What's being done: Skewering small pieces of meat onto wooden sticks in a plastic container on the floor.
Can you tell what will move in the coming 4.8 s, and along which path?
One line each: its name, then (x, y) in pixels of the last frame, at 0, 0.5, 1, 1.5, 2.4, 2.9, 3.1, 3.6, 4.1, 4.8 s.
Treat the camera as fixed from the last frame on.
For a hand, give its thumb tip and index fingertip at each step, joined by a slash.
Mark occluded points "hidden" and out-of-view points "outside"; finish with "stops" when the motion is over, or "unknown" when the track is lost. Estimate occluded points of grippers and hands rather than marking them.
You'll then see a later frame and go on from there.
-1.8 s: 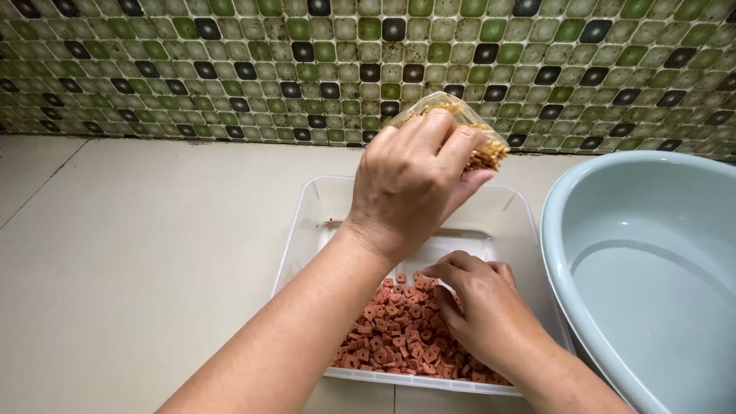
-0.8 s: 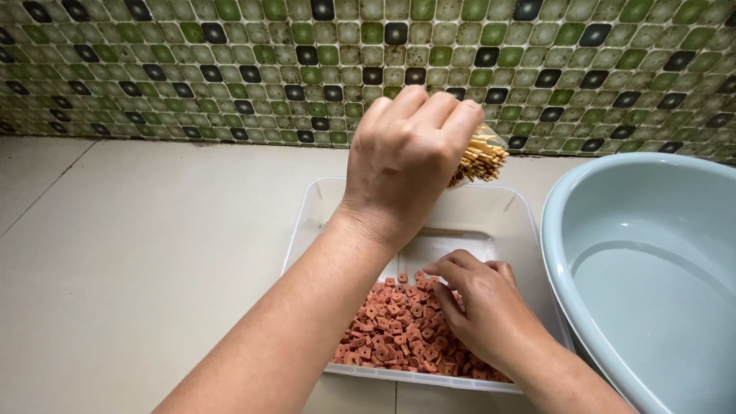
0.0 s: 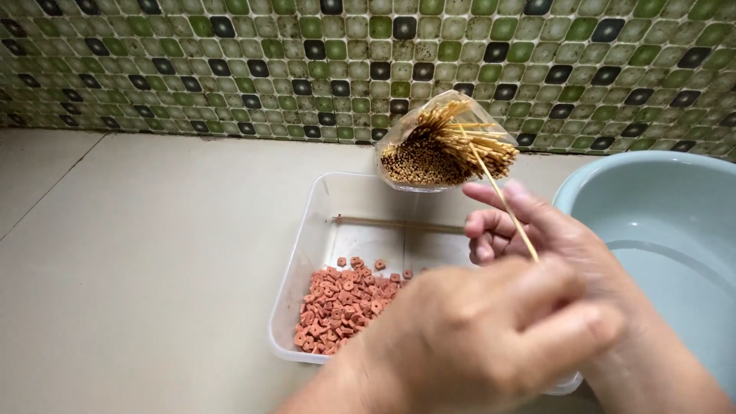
wooden skewer: (506, 207) (484, 199) (415, 253) (416, 270) (419, 268) (423, 265) (424, 265) (425, 266) (432, 235) (424, 247)
left hand: (577, 309)/(589, 317) (422, 323)/(418, 307) (419, 356)/(407, 327) (399, 328)/(402, 326) (407, 324)/(417, 295) (388, 323)/(415, 299) (380, 320)/(409, 304) (378, 323)/(398, 309) (400, 253)/(408, 235) (368, 217)/(363, 207)
right hand: (511, 189)/(468, 191) (483, 243)/(462, 221) (454, 283)/(447, 278) (453, 292)/(440, 285) (452, 291)/(437, 283) (455, 287)/(443, 283) (455, 287)/(444, 281) (455, 289)/(443, 282) (469, 267)/(447, 229) (469, 287)/(434, 254)

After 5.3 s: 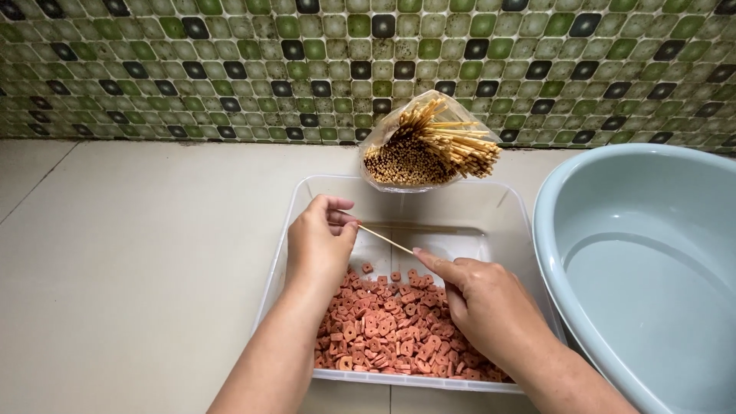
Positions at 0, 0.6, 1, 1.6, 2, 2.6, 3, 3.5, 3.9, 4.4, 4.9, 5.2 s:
wooden skewer: (404, 248) (397, 251) (405, 268) (396, 233) stops
wooden skewer: hidden hidden hidden hidden hidden hidden hidden hidden (493, 119) (461, 207) (455, 206) (436, 217)
small pink meat slice: (348, 223) hidden hidden hidden hidden (323, 223) stops
left hand: (348, 228)/(348, 210) (357, 236)/(363, 220) (400, 268)/(398, 265) (354, 235)/(359, 235) (356, 237)/(358, 232) (393, 244)/(403, 247) (486, 159)/(491, 160) (431, 126)/(437, 117) (496, 100)/(491, 107) (474, 372)/(495, 350) (449, 321)/(447, 312) (424, 349)/(403, 336)
right hand: (454, 287)/(416, 254) (454, 289)/(416, 257) (445, 292)/(419, 270) (444, 281)/(428, 244) (445, 280)/(430, 246) (444, 281)/(429, 249) (446, 285)/(429, 253) (446, 287)/(427, 251) (444, 281)/(426, 247) (489, 249)/(463, 224) (462, 252)/(443, 228) (459, 259)/(437, 230)

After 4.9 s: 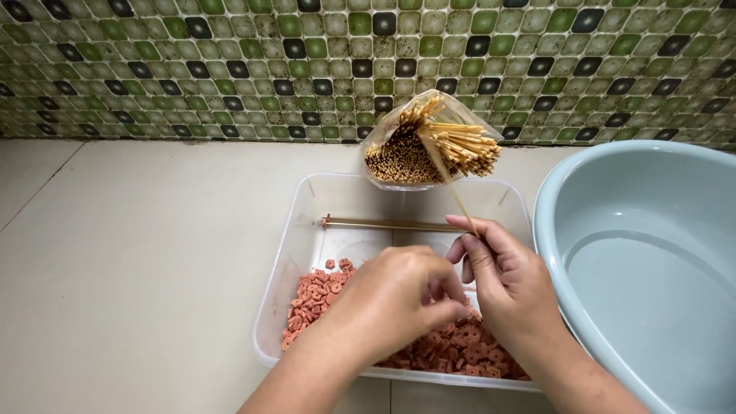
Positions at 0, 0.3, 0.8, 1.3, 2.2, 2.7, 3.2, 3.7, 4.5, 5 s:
wooden skewer: (459, 202) (443, 210) (443, 209) (439, 211) (411, 235) (412, 241) (415, 242) (420, 242) (417, 245) (414, 251)
left hand: (452, 315)/(451, 306) (428, 344)/(406, 331) (406, 320)/(414, 317) (411, 331)/(416, 320) (352, 218)/(354, 206) (358, 229)/(355, 213) (373, 237)/(371, 229) (364, 225)/(365, 218) (370, 233)/(369, 226) (395, 261)/(392, 249)
right hand: (465, 247)/(447, 223) (463, 254)/(441, 225) (462, 255)/(440, 229) (460, 256)/(439, 231) (457, 277)/(422, 244) (458, 279)/(425, 252) (455, 279)/(425, 252) (455, 274)/(441, 258) (456, 276)/(439, 262) (448, 275)/(435, 263)

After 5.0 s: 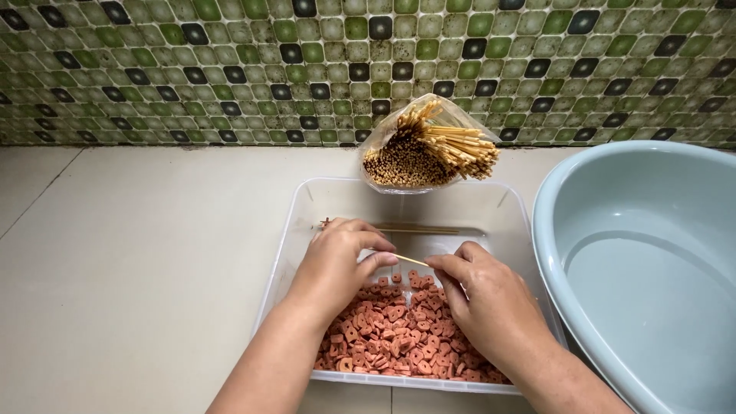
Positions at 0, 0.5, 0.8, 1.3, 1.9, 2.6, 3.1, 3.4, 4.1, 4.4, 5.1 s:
wooden skewer: (406, 259) (400, 232) (396, 227) (398, 236) stops
wooden skewer: hidden hidden hidden hidden hidden (462, 105) (479, 226) (476, 198) (420, 242) stops
left hand: (392, 265)/(390, 253) (335, 238)/(345, 237) (350, 226)/(345, 229) (428, 216)/(414, 225) (465, 146)/(453, 149) (458, 98)/(470, 81) (515, 372)/(539, 349) (500, 386)/(505, 378) (435, 353)/(411, 337) (428, 352)/(419, 343) (427, 343)/(428, 328)
right hand: (446, 278)/(432, 267) (450, 272)/(441, 243) (451, 274)/(443, 247) (451, 275)/(442, 253) (448, 277)/(439, 255) (447, 273)/(438, 251) (481, 211)/(454, 201) (480, 227)/(451, 210) (447, 270)/(429, 251) stops

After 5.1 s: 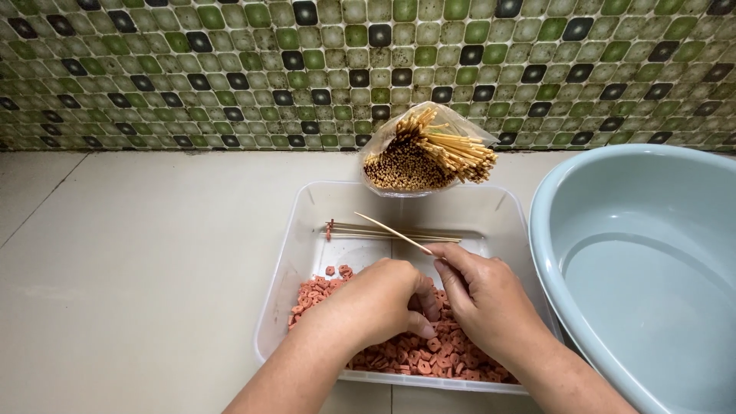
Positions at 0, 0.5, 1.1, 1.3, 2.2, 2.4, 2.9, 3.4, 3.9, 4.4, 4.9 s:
wooden skewer: (416, 244) (418, 244) (412, 252) (411, 253) (411, 252) (409, 254) (403, 253) (414, 256) (404, 229) (405, 239) (405, 239)
small pink meat slice: hidden hidden (360, 222) (358, 225) hidden hidden hidden (346, 244) hidden hidden hidden
left hand: (423, 340)/(424, 326) (407, 262)/(406, 249) (361, 226)/(363, 213) (360, 230)/(360, 216) (373, 236)/(371, 228) (365, 237)/(363, 228) (362, 266)/(339, 256) (392, 279)/(390, 270) (380, 260)/(380, 245) (456, 132)/(463, 130) (429, 138)/(421, 137)
right hand: (444, 271)/(427, 254) (445, 274)/(422, 246) (447, 285)/(416, 255) (449, 288)/(418, 258) (444, 282)/(429, 262) (443, 278)/(439, 257) (453, 288)/(441, 260) (451, 289)/(441, 262) (449, 289)/(439, 264) (447, 290)/(437, 270) (446, 286)/(437, 271)

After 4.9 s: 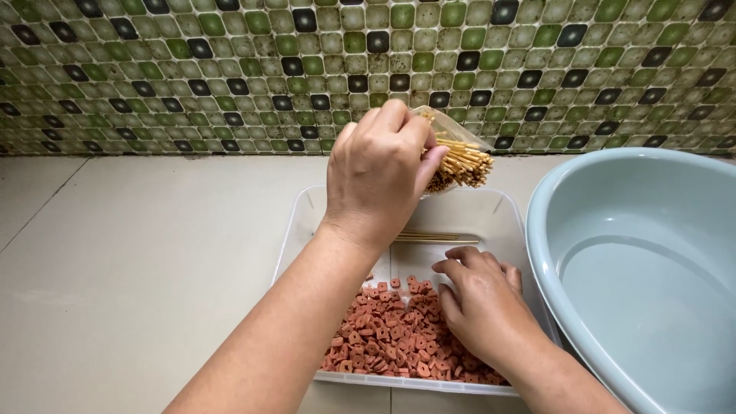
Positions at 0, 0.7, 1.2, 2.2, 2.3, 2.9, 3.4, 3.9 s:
wooden skewer: hidden (462, 235) (467, 199) (447, 205) (442, 207) (424, 232) (413, 259) (402, 255)
left hand: (429, 143)/(420, 143) (465, 217)/(445, 204) (452, 343)/(429, 312) (421, 359)/(421, 346) (425, 356)/(425, 344) (426, 346)/(433, 338) (372, 238)/(381, 229) (357, 231)/(355, 219)
right hand: (447, 291)/(438, 275) (453, 292)/(442, 276) (464, 264)/(449, 252) (459, 260)/(445, 254) (459, 261)/(442, 255) (443, 268)/(437, 259) (444, 289)/(418, 258) (443, 292)/(417, 264)

